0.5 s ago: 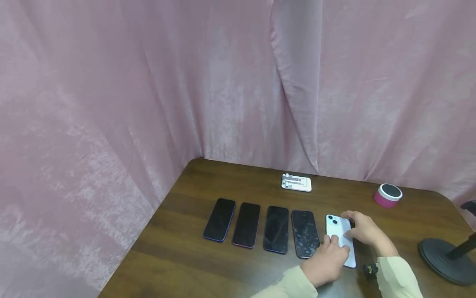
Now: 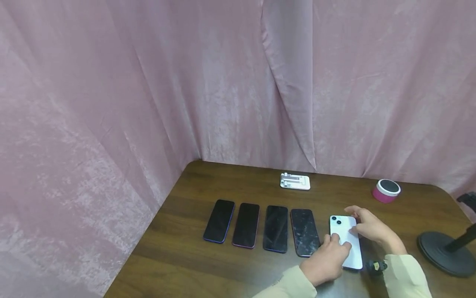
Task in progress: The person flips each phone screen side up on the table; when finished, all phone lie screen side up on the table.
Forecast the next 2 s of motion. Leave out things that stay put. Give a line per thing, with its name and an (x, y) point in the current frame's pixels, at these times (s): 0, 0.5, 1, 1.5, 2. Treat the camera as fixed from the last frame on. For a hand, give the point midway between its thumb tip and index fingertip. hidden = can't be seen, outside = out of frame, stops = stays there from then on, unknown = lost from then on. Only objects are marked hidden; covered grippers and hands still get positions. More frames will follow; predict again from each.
left hand: (341, 259) (351, 250) (343, 241) (347, 241) unknown

